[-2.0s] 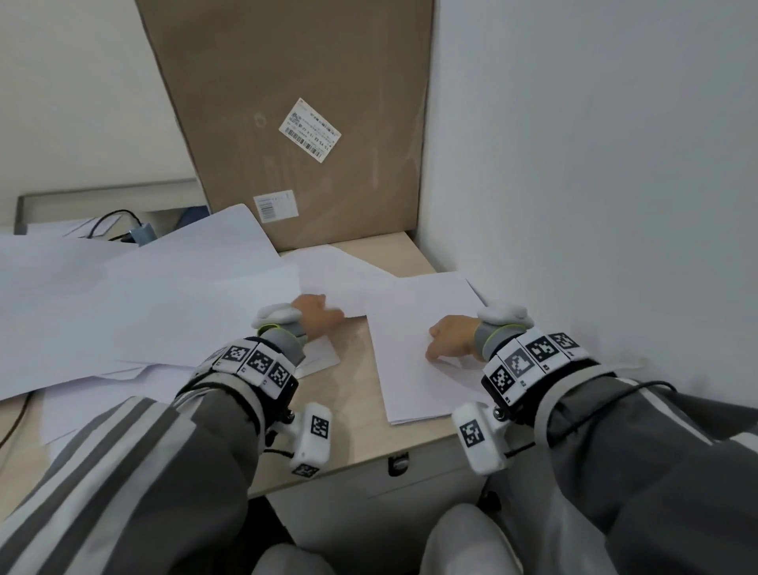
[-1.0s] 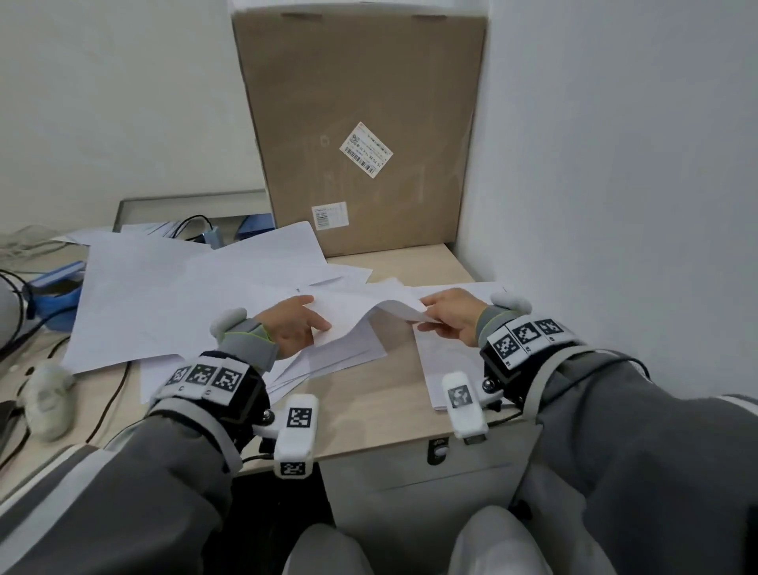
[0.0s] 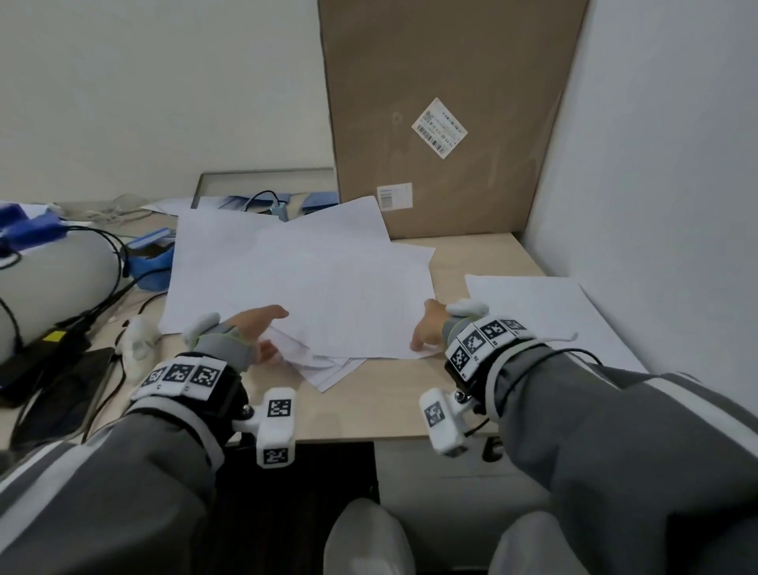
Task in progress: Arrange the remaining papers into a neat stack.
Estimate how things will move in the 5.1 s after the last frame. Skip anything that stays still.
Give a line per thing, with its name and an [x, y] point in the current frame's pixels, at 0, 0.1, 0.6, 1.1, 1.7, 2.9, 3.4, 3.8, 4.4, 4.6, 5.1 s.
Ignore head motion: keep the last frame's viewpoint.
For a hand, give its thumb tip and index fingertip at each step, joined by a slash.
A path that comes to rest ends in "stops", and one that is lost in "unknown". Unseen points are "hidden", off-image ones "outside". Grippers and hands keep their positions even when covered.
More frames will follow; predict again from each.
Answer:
white paper sheet: [359, 302] [359, 302] [363, 317] [369, 301] hidden hidden hidden hidden hidden hidden hidden
bunch of white papers: [302, 273] [306, 280] [329, 293] [333, 302] [330, 309] [349, 322] [347, 255] [342, 251] [344, 237] stops
left hand: [287, 316]/[269, 323] [292, 317]/[281, 321] [310, 330]/[308, 334] [291, 350]/[300, 334] [298, 326]/[303, 328] [314, 333]/[317, 341] [304, 287]/[306, 268] [312, 279]/[309, 264] [310, 266]/[307, 250] [305, 255]/[299, 245] [308, 259]/[306, 254]
right hand: [417, 340]/[433, 312] [418, 344]/[437, 313] [425, 359]/[432, 315] [408, 315]/[414, 319] [427, 329]/[437, 323] [439, 333]/[444, 330] [442, 278]/[440, 268] [420, 276]/[422, 264] [408, 250]/[412, 242] [421, 228]/[418, 228] [448, 213]/[430, 218]

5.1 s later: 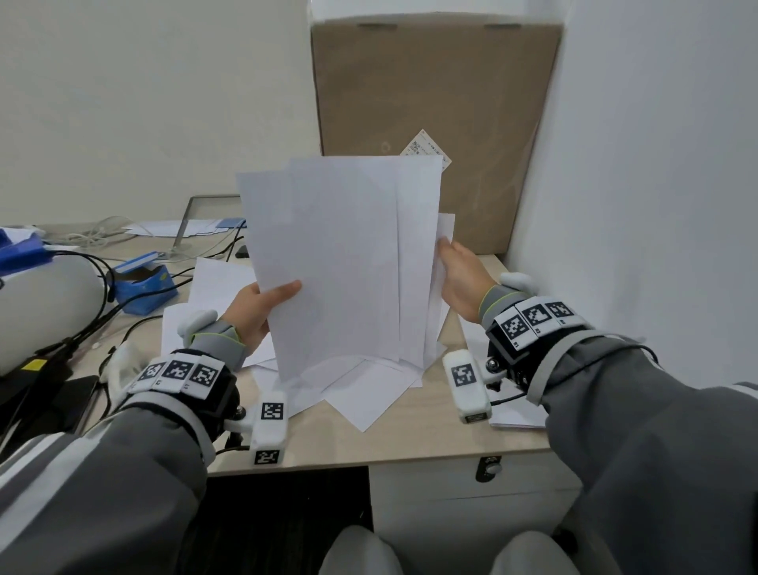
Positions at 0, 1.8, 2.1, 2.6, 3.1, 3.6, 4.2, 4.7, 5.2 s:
bunch of white papers: [343, 263] [362, 314] [361, 275] [369, 267] [385, 268] [398, 250] [503, 351] [502, 322] [502, 322]
left hand: [303, 283]/[300, 278] [340, 340]/[341, 334] [322, 323]/[321, 312] [342, 283]/[341, 264] [361, 300]/[357, 281] [380, 307]/[375, 298] [473, 371]/[467, 375] [280, 340]/[266, 348] unknown
right hand: [437, 239]/[420, 243] [412, 330]/[413, 320] [422, 284]/[462, 267] [402, 280]/[403, 267] [415, 299]/[417, 292] [450, 311]/[450, 296] [531, 375]/[535, 346] [442, 358]/[450, 337] [410, 360]/[416, 345]

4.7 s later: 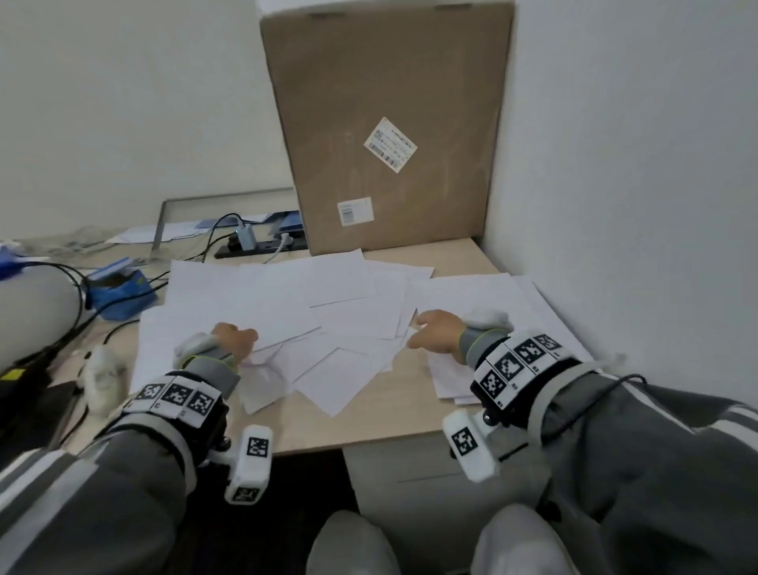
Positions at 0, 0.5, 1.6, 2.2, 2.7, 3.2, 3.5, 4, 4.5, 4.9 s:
bunch of white papers: [272, 302] hidden [287, 298] [310, 287] [323, 280] [277, 270] [292, 270] [313, 213] [324, 239] [324, 246]
right hand: [412, 342]/[422, 321] [383, 346]/[391, 332] [381, 342]/[395, 320] [381, 341]/[392, 319] [383, 346]/[394, 309] [408, 269]/[396, 300] [418, 213]/[390, 259] [387, 241]/[383, 233] [392, 253]/[395, 243] [409, 251]/[408, 242]

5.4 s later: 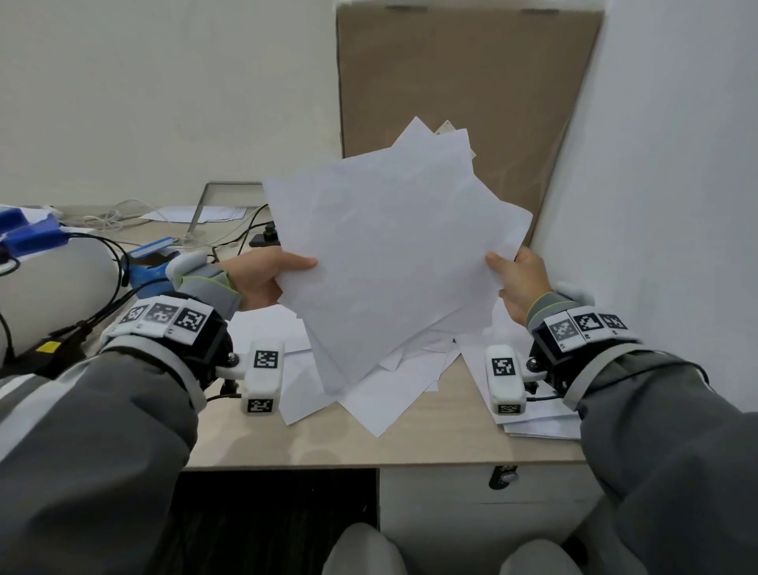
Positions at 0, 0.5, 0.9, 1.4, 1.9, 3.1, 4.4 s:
bunch of white papers: [388, 251] [378, 233] [369, 216] [365, 167] [370, 186] [371, 251] [350, 340]
white paper sheet: hidden hidden hidden hidden [443, 106] [444, 161] [461, 195]
left hand: [320, 263]/[330, 258] [332, 251]/[332, 234] [311, 240]/[306, 224] [303, 212]/[302, 195] [331, 225]/[324, 209] [342, 274]/[347, 269] [304, 345]/[302, 345]
right hand: [482, 255]/[481, 245] [465, 222]/[463, 209] [465, 244]/[483, 240] [437, 213]/[436, 242] [437, 203]/[440, 202] [476, 214]/[466, 235] [531, 235]/[527, 232]

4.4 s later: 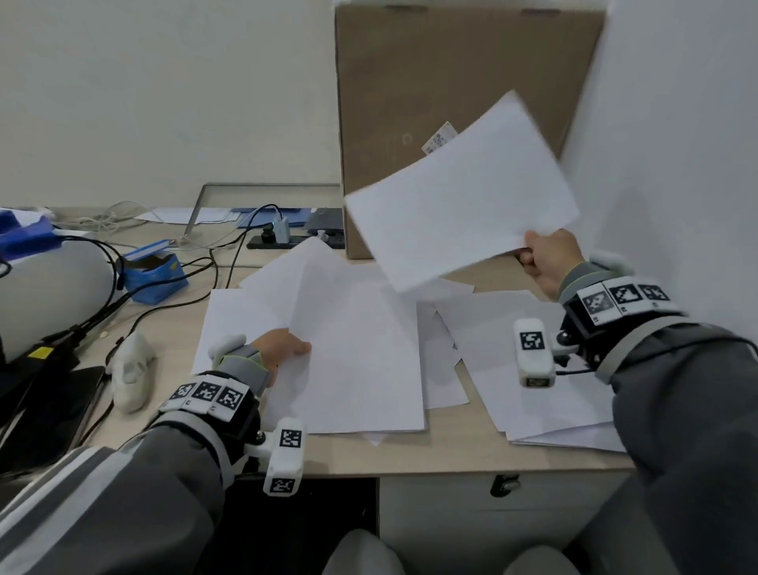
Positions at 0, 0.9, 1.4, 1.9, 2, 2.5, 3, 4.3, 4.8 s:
bunch of white papers: [349, 344] [342, 311] [357, 276] [357, 237] [358, 252] [367, 266] [373, 267] [363, 268] [452, 231]
white paper sheet: [464, 199] [557, 318] [557, 318] [557, 318] [557, 318] [557, 318] [557, 318] [557, 318] hidden
left hand: [303, 349]/[301, 349] [308, 319]/[304, 317] [316, 262]/[307, 260] [305, 232]/[312, 233] [314, 250]/[318, 245] [323, 282]/[327, 289] [329, 284]/[333, 279] [336, 287]/[335, 267] [393, 292]/[397, 280]
right hand: [533, 238]/[529, 235] [409, 306]/[434, 294] [424, 274]/[421, 265] [447, 231]/[441, 227] [445, 246]/[439, 245] [442, 299]/[441, 297] [440, 270]/[440, 276] [400, 292]/[396, 280] [495, 278]/[489, 264]

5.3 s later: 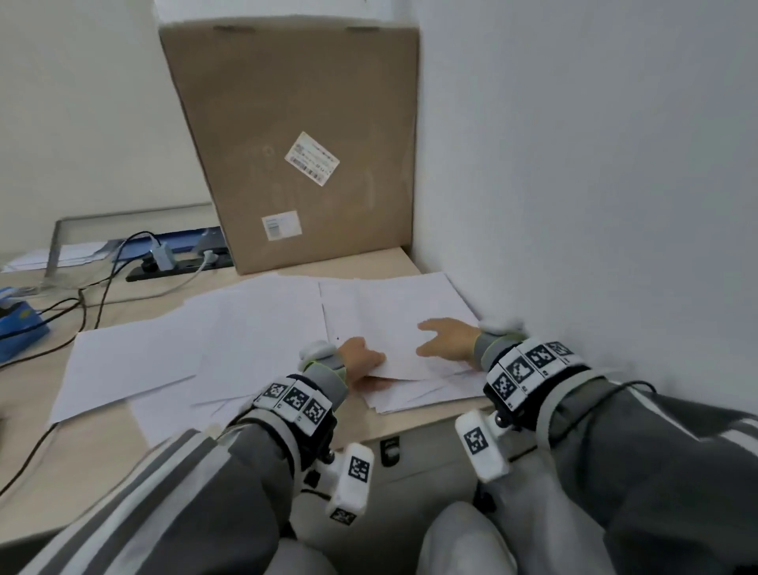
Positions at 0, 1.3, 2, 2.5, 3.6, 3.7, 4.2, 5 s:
bunch of white papers: [393, 324] [389, 378] stops
bunch of white papers: [243, 344] [232, 354] [229, 350] [241, 347] [195, 235] [196, 256] [204, 207] [225, 258]
left hand: [384, 354]/[381, 354] [118, 383]/[110, 381] [148, 349]/[149, 359] [201, 370]/[201, 372] [128, 289]/[130, 280] [138, 290]/[142, 277] [139, 241]/[130, 220] [134, 279]/[139, 281]
right hand: [417, 352]/[421, 323] [286, 378]/[299, 347] [287, 378]/[300, 347] [278, 381]/[288, 345] [270, 255]/[277, 253] [263, 262]/[273, 256] [267, 210]/[298, 215] [308, 264]/[318, 257]

